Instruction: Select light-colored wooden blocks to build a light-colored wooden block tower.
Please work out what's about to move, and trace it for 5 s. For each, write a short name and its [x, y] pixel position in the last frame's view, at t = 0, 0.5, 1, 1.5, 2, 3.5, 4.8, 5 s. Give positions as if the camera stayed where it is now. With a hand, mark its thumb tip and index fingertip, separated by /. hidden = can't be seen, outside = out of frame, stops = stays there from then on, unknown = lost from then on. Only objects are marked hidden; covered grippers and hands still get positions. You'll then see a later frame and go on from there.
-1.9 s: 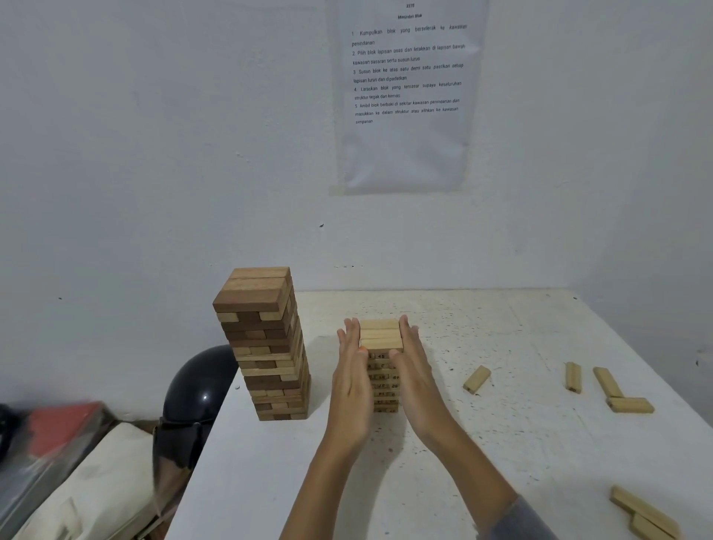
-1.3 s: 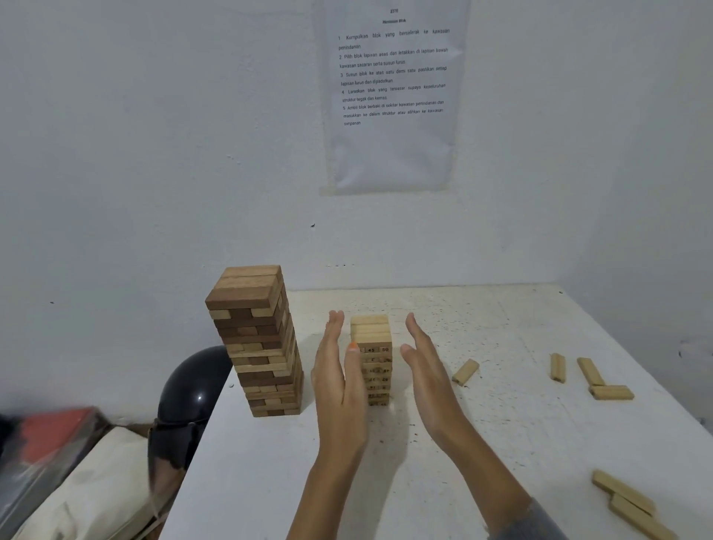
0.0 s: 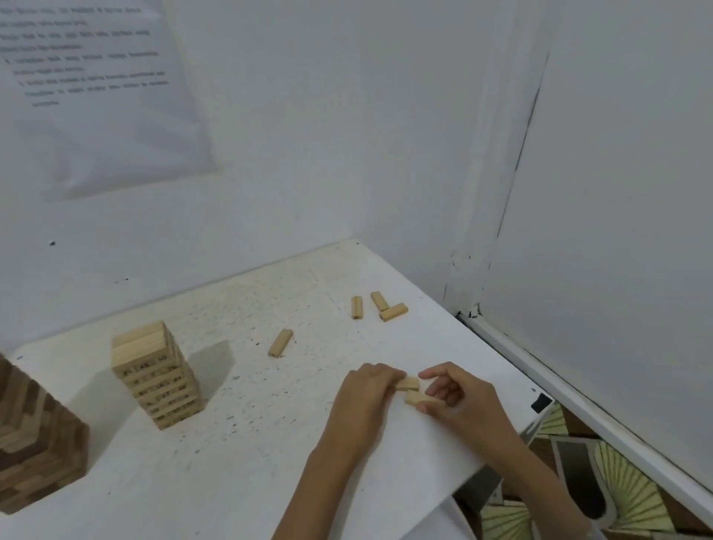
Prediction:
light wooden block: [407, 383] [383, 345] [363, 314] [347, 317] [327, 353] [222, 446] stops
light wooden block: [416, 397] [420, 342] [415, 331] [410, 321] [365, 344] [266, 423] [259, 430] [259, 430]
light wooden block: [393, 312] [393, 312] [394, 312] [385, 322] [346, 365] [243, 435] stops
left hand: [395, 387]/[406, 376] [373, 345]/[379, 314] [363, 319]/[368, 300] [347, 322]/[353, 299] [323, 359]/[329, 332] [249, 456]/[214, 418] [247, 459]/[219, 427] [247, 459]/[219, 427]
right hand: [415, 406]/[419, 381] [414, 344]/[408, 338] [396, 315]/[396, 296] [391, 329]/[392, 320] [343, 347]/[337, 344] [254, 396]/[248, 392] [255, 459]/[235, 393] [255, 460]/[235, 392]

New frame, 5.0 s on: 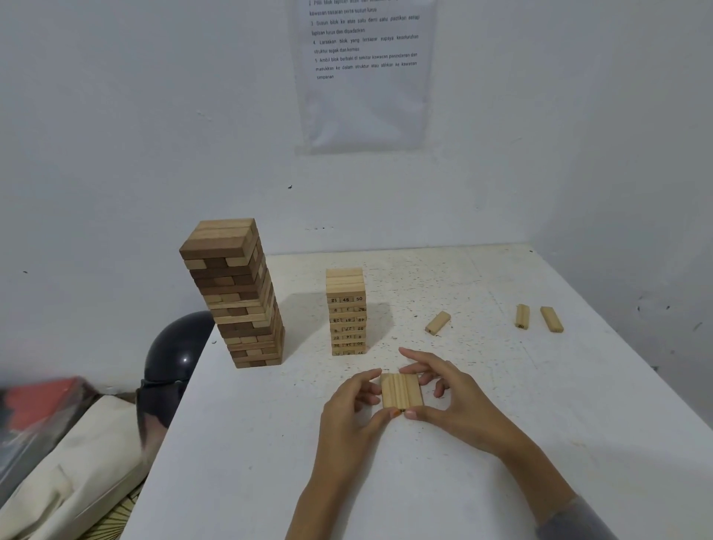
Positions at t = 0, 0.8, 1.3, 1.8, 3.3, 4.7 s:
light wooden block: [389, 391] [349, 293] [333, 275] stops
light wooden block: [414, 391] [379, 292] [359, 272] stops
light wooden block: [401, 391] [364, 293] [346, 273] stops
light wooden block: [438, 323] [438, 323] [438, 323] hidden hidden [486, 317]
left hand: [399, 410]/[385, 372] [354, 313]/[340, 276] [336, 287]/[328, 258] [313, 264]/[310, 247] [380, 234]/[376, 201] [486, 309]/[496, 302]
right hand: [403, 414]/[401, 349] [368, 315]/[362, 260] [345, 288]/[339, 247] [381, 252]/[378, 231] [429, 233]/[414, 214] [528, 320]/[525, 290]

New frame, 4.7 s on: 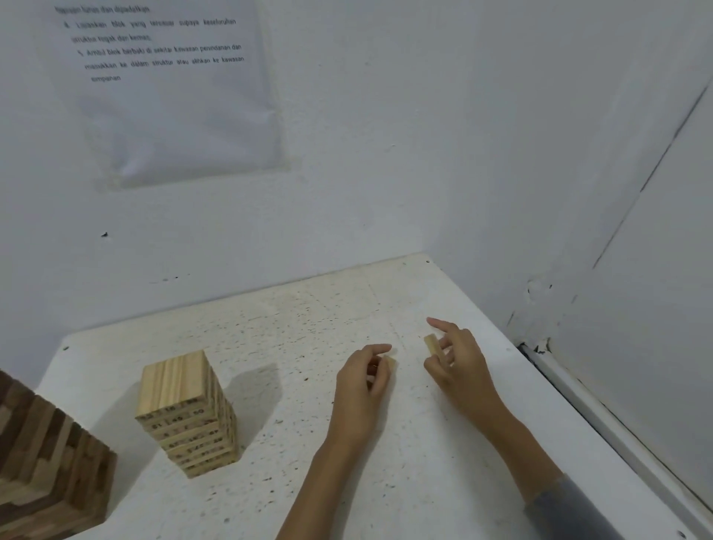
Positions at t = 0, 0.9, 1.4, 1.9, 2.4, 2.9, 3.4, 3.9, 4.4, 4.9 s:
light wooden block: [388, 363] [389, 374] [328, 446] [264, 525] outside outside outside outside outside outside
light wooden block: [435, 347] [426, 365] [349, 448] [295, 529] [295, 526] [295, 526] [287, 537] [288, 536] outside [281, 537]
light wooden block: hidden [459, 372] [383, 436] [319, 496] [319, 505] [319, 513] [288, 526] [290, 522] [275, 531] [275, 526]
left hand: [385, 358]/[394, 347] [391, 364]/[402, 354] [330, 435]/[345, 419] [267, 518]/[274, 496] [235, 536]/[247, 512] [246, 537]/[261, 496] outside/[251, 506] outside/[246, 514] outside/[236, 512] outside/[244, 499]
right hand: [432, 358]/[424, 323] [432, 366]/[427, 359] [359, 427]/[341, 424] [298, 484]/[279, 483] [318, 490]/[307, 474] [318, 522]/[303, 478] outside/[268, 500] outside/[278, 507] outside/[264, 510] outside/[276, 491]

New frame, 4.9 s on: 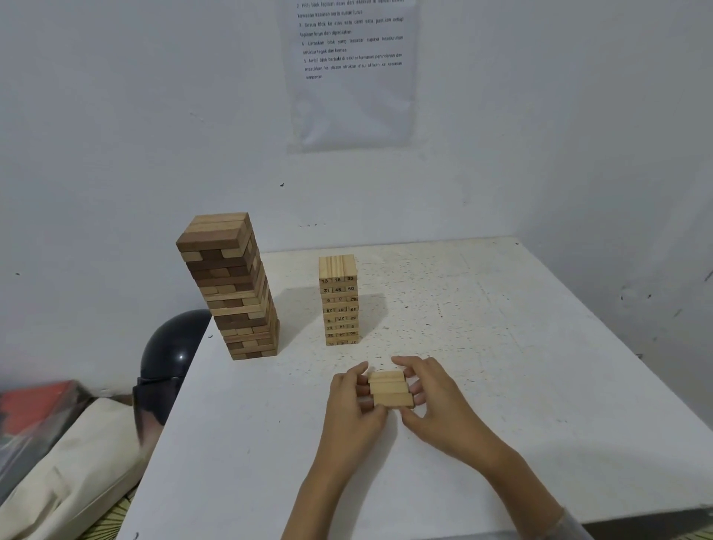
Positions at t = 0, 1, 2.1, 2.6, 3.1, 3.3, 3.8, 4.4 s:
light wooden block: [338, 266] [338, 266] [338, 266] [338, 266] [338, 266] [338, 266] [338, 266] [338, 281]
light wooden block: [393, 400] [390, 399] [341, 268] stops
light wooden block: [389, 387] [389, 386] [340, 258] stops
light wooden block: [387, 376] [387, 375] [338, 249] stops
left hand: [379, 395]/[368, 356] [387, 403]/[385, 361] [333, 277]/[311, 233] [327, 275]/[311, 240] [308, 250]/[317, 240] [313, 251]/[325, 236] [320, 313]/[313, 293] [339, 346]/[337, 322]
right hand: [398, 402]/[390, 356] [404, 405]/[394, 385] [352, 272]/[363, 234] [346, 276]/[355, 244] [357, 253]/[344, 247] [354, 253]/[330, 254] [378, 317]/[371, 296] [346, 342]/[348, 317]

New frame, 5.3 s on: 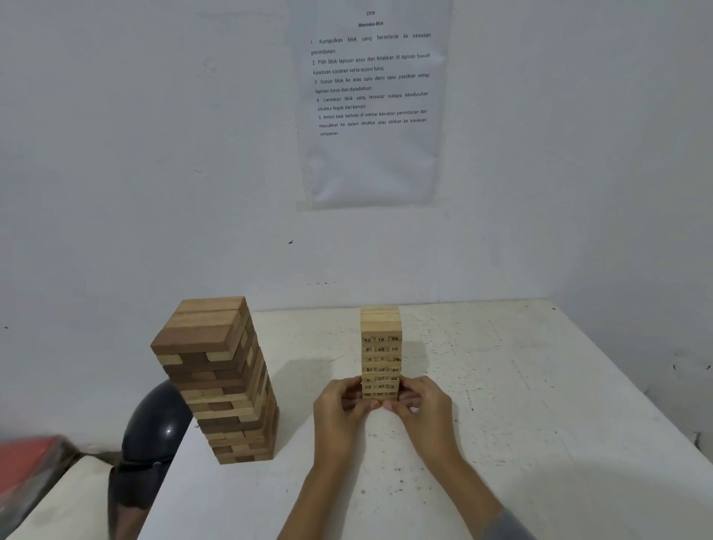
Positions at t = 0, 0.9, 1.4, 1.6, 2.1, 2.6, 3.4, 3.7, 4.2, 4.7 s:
light wooden block: [368, 341] [399, 297] stops
light wooden block: [394, 340] [421, 296] stops
light wooden block: [381, 340] [409, 296] stops
light wooden block: [381, 326] [410, 286] stops
light wooden block: [380, 317] [409, 280] stops
light wooden block: [380, 310] [408, 274] stops
light numbered wooden block tower: [381, 355] [408, 314] stops
tall dark mixed-wood block tower: [219, 381] [219, 381] [219, 381] [219, 381] [219, 381] [227, 380] [251, 361] [292, 339] [349, 308] [362, 299]
left hand: [373, 404]/[368, 380] [402, 358]/[393, 336] [387, 385]/[383, 359] [365, 413]/[371, 391] [245, 478]/[231, 464] [246, 457]/[236, 427] [259, 433]/[260, 423] [294, 406]/[294, 396] [342, 375]/[343, 363] [353, 362]/[354, 353]
right hand: [386, 402]/[392, 374] [410, 355]/[415, 337] [424, 375]/[432, 354] [397, 405]/[398, 386] [297, 459]/[307, 432] [252, 450]/[259, 418] [277, 430]/[279, 404] [309, 407]/[313, 382] [353, 379]/[361, 354] [372, 364]/[378, 349]

